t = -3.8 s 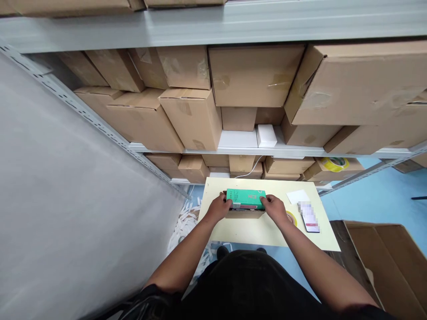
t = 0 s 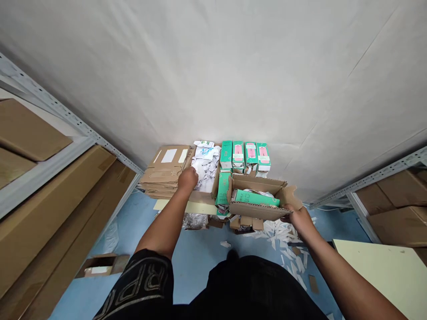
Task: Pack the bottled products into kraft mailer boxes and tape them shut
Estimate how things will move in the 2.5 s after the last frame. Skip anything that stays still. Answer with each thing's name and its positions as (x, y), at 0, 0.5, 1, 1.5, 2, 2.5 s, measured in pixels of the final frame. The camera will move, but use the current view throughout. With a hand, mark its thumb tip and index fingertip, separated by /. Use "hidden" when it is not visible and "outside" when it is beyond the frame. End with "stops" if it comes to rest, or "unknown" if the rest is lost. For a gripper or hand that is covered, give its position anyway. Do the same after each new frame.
kraft mailer box: (260, 199) (259, 199) (285, 202) (365, 263) outside outside
green product carton: (257, 199) (260, 199) (284, 205) (364, 265) outside outside
crumpled white paper filler: (205, 174) (249, 190) (281, 196) (360, 255) outside outside
left hand: (194, 174)/(196, 173) (250, 192)/(253, 182) (259, 185)/(259, 180) (339, 230)/(341, 223) outside outside
right hand: (282, 206)/(280, 205) (281, 204)/(279, 204) (311, 218)/(308, 218) (411, 306)/(402, 298) outside outside

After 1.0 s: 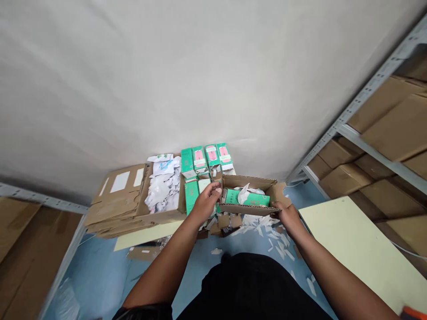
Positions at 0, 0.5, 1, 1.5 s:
kraft mailer box: (249, 196) (321, 224) (387, 256) (389, 250)
green product carton: (248, 199) (319, 226) (384, 258) (386, 250)
crumpled white paper filler: (244, 192) (316, 219) (384, 250) (391, 250)
left hand: (219, 189)/(220, 183) (297, 204)/(298, 198) (366, 231)/(366, 225) (370, 239)/(369, 230)
right hand: (272, 203)/(271, 203) (352, 244)/(348, 240) (419, 285)/(405, 274) (405, 275)/(407, 272)

